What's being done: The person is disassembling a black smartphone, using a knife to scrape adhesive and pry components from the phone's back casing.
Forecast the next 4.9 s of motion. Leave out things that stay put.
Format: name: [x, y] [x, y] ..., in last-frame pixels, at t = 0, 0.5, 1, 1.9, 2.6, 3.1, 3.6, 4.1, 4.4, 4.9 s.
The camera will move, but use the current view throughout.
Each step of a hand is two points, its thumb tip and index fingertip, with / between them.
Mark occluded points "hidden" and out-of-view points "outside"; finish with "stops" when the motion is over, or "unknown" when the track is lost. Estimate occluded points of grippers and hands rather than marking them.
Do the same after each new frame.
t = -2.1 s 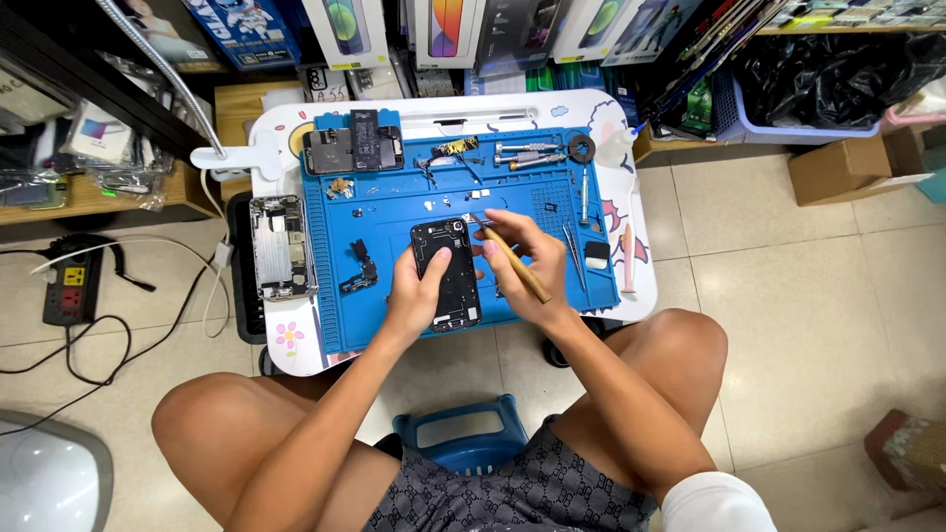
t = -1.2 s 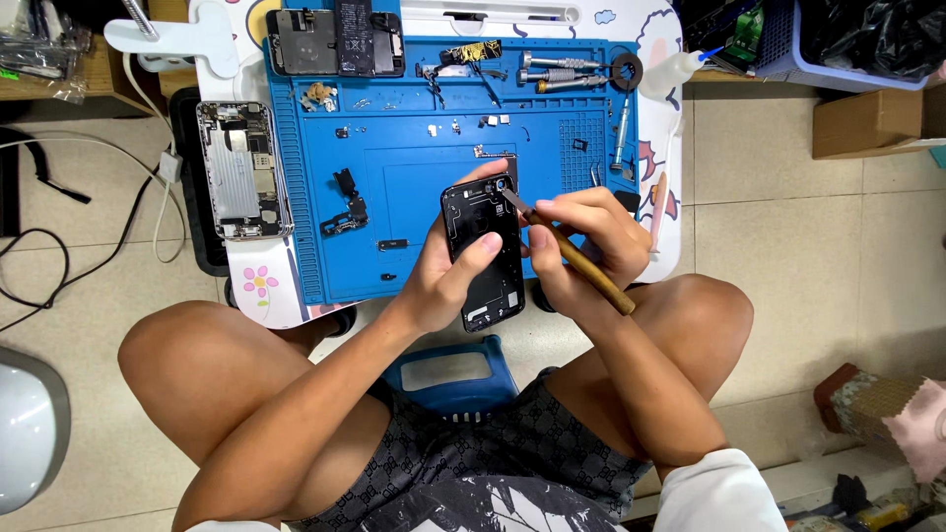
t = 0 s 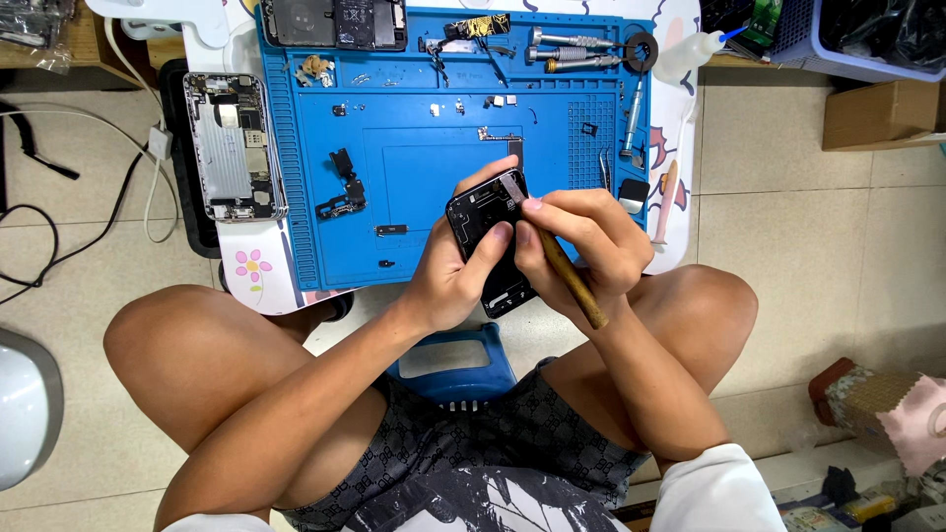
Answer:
black phone back casing: [495, 244] [484, 226] [474, 216] [472, 216] [472, 215] [471, 220] [469, 224] [484, 229] [475, 223] [475, 225]
wooden-handled scraping knife: [557, 254] [604, 231] [574, 190] [571, 216] [574, 221] [581, 225] [574, 221] [585, 218] [579, 220] [573, 223]
left hand: [501, 227]/[511, 160] [482, 187]/[501, 141] [460, 165]/[480, 162] [483, 169]/[493, 176] [462, 176]/[474, 170] [495, 174]/[484, 192] [497, 186]/[480, 201] [527, 209]/[502, 196] [504, 197]/[480, 184] [507, 203]/[483, 197]
right hand: [521, 217]/[523, 209] [591, 200]/[563, 187] [568, 206]/[567, 141] [552, 197]/[531, 183] [554, 197]/[532, 168] [561, 207]/[537, 171] [554, 201]/[535, 168] [568, 204]/[550, 169] [564, 206]/[545, 171] [555, 206]/[540, 174]

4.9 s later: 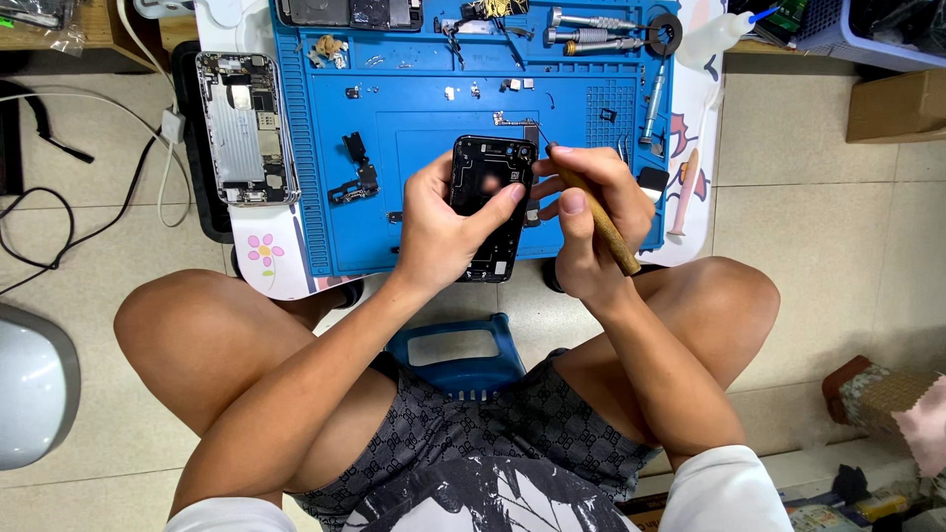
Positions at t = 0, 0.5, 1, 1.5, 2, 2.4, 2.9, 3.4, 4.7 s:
black phone back casing: [489, 208] [490, 209] [486, 207] [481, 205] [481, 205] [449, 173] [461, 157] [420, 156] [425, 182]
wooden-handled scraping knife: [591, 207] [592, 208] [591, 196] [579, 190] [613, 163] [531, 162] [530, 153] [558, 156] [521, 204]
left hand: [522, 186]/[497, 180] [524, 188]/[499, 181] [515, 183]/[492, 168] [513, 178]/[492, 166] [519, 184]/[498, 175] [463, 141]/[452, 137] [437, 130]/[471, 112] [384, 136]/[437, 118] [370, 184]/[455, 127]
right hand: [574, 189]/[557, 156] [571, 189]/[555, 156] [579, 188]/[564, 150] [599, 213]/[556, 148] [593, 179]/[600, 146] [516, 192]/[505, 165] [522, 167]/[514, 172] [548, 162]/[547, 157] [501, 196]/[495, 187]

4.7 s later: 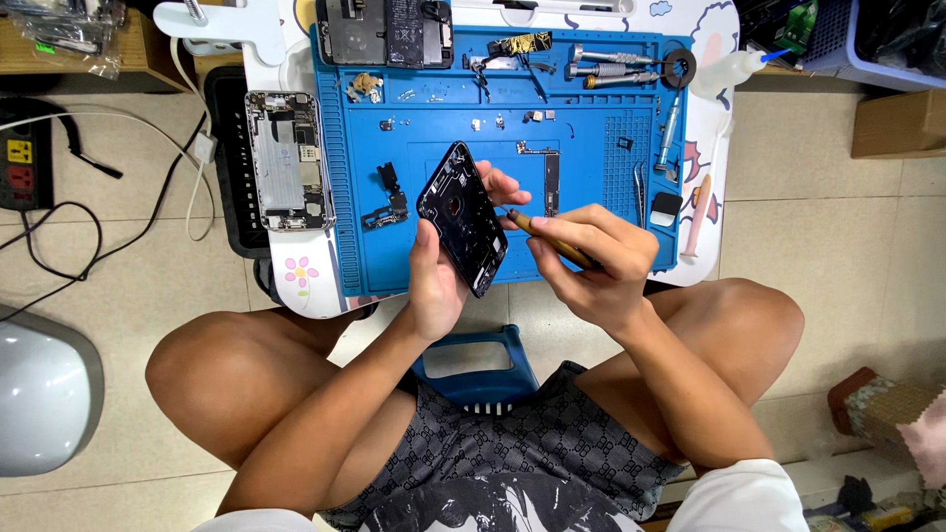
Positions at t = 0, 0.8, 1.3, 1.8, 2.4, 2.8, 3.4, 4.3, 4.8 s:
black phone back casing: [463, 219] [467, 226] [465, 229] [473, 231] [474, 245] [465, 240] [450, 233] [458, 238] [461, 241]
wooden-handled scraping knife: [551, 239] [534, 231] [545, 237] [577, 218] [578, 243] [570, 232] [559, 242] [555, 248] [556, 249]
left hand: [415, 223]/[489, 166] [428, 243]/[493, 180] [415, 233]/[493, 175] [427, 226]/[494, 181] [442, 260]/[480, 202] [425, 253]/[473, 194] [396, 242]/[460, 186] [416, 252]/[469, 193] [421, 258]/[471, 195]
right hand: [531, 231]/[528, 224] [531, 231]/[520, 233] [541, 232]/[530, 237] [587, 218]/[575, 200] [574, 246]/[581, 231] [578, 236]/[572, 217] [567, 245]/[560, 236] [560, 249]/[552, 250] [562, 253]/[552, 251]

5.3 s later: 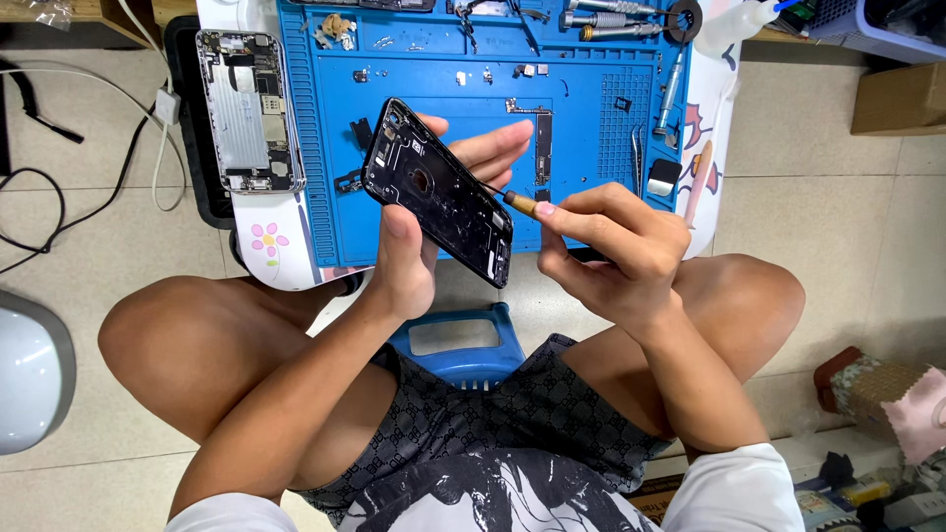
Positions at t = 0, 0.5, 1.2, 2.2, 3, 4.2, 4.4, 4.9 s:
black phone back casing: [438, 192] [444, 196] [480, 221] [491, 246] [487, 246] [481, 259] [474, 258] [475, 264]
wooden-handled scraping knife: [544, 214] [543, 214] [541, 210] [540, 216] [545, 220] [550, 222] [552, 216] [563, 218]
left hand: [392, 211]/[452, 141] [401, 215]/[458, 141] [452, 232]/[502, 168] [484, 260]/[516, 144] [478, 256]/[509, 139] [472, 279]/[524, 162] [457, 264]/[521, 155] [445, 254]/[540, 165]
right hand: [549, 216]/[541, 216] [548, 216]/[540, 216] [540, 211]/[541, 207] [541, 220]/[544, 210] [541, 224]/[545, 215] [544, 225]/[552, 220] [551, 218]/[554, 212] [556, 218]/[567, 215]

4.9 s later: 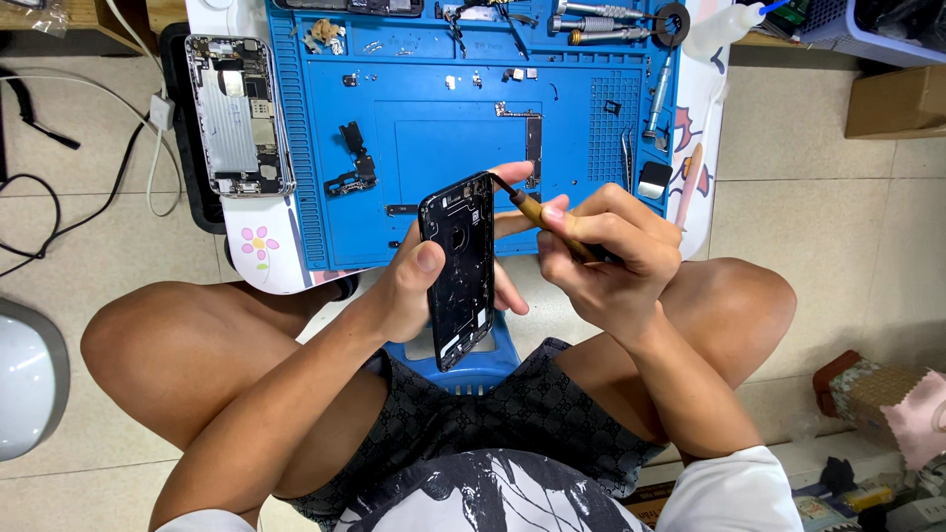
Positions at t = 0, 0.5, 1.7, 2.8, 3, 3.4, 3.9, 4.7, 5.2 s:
black phone back casing: [458, 267] [451, 253] [459, 263] [447, 258] [449, 262] [453, 262] [445, 254] stops
wooden-handled scraping knife: [550, 222] [571, 212] [545, 210] [537, 207] [539, 212] [536, 209] [557, 208] stops
left hand: [424, 257]/[526, 170] [420, 214]/[503, 132] [426, 226]/[515, 142] [405, 201]/[505, 137] [409, 208]/[503, 142] [414, 212]/[506, 145] [399, 192]/[498, 133] [417, 219]/[498, 143] [411, 204]/[501, 135]
right hand: [544, 223]/[553, 219] [573, 213]/[577, 203] [546, 207]/[551, 202] [538, 202]/[538, 206] [547, 204]/[540, 210] [541, 205]/[536, 208] [556, 204]/[557, 188] [550, 204]/[551, 194] [554, 203]/[552, 197]

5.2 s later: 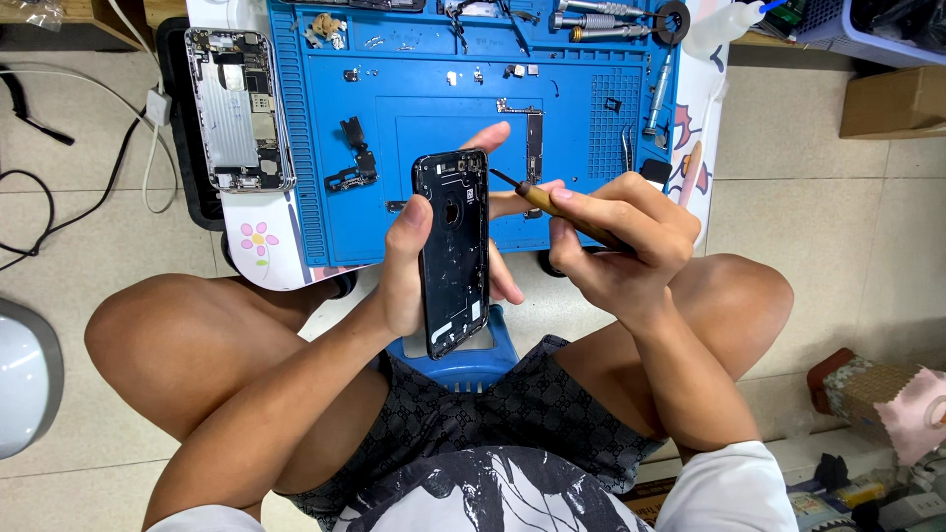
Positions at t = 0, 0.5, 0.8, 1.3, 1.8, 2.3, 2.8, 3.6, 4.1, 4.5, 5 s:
black phone back casing: [452, 253] [484, 256] [499, 261] [514, 242] [523, 239] [498, 254] [455, 205] [476, 211] [471, 220] [463, 225] [460, 230]
wooden-handled scraping knife: [559, 208] [621, 177] [585, 190] [580, 194] [575, 200] [604, 182] [609, 263] [632, 190] [599, 179] [587, 165] [595, 173]
left hand: [422, 197]/[508, 130] [481, 226]/[516, 134] [517, 255]/[537, 154] [542, 285]/[547, 160] [544, 287]/[548, 173] [502, 218]/[536, 144] [421, 130]/[512, 97] [449, 136]/[548, 154] [441, 147]/[530, 144] [420, 147]/[539, 161] [423, 150]/[539, 166]
right hand: [560, 199]/[559, 193] [585, 200]/[573, 167] [531, 195]/[528, 184] [540, 193]/[536, 195] [547, 199]/[543, 204] [576, 181]/[569, 194] [561, 255]/[578, 279] [653, 175]/[616, 182] [615, 171]/[582, 169] [597, 156]/[578, 139] [605, 167]/[585, 153]

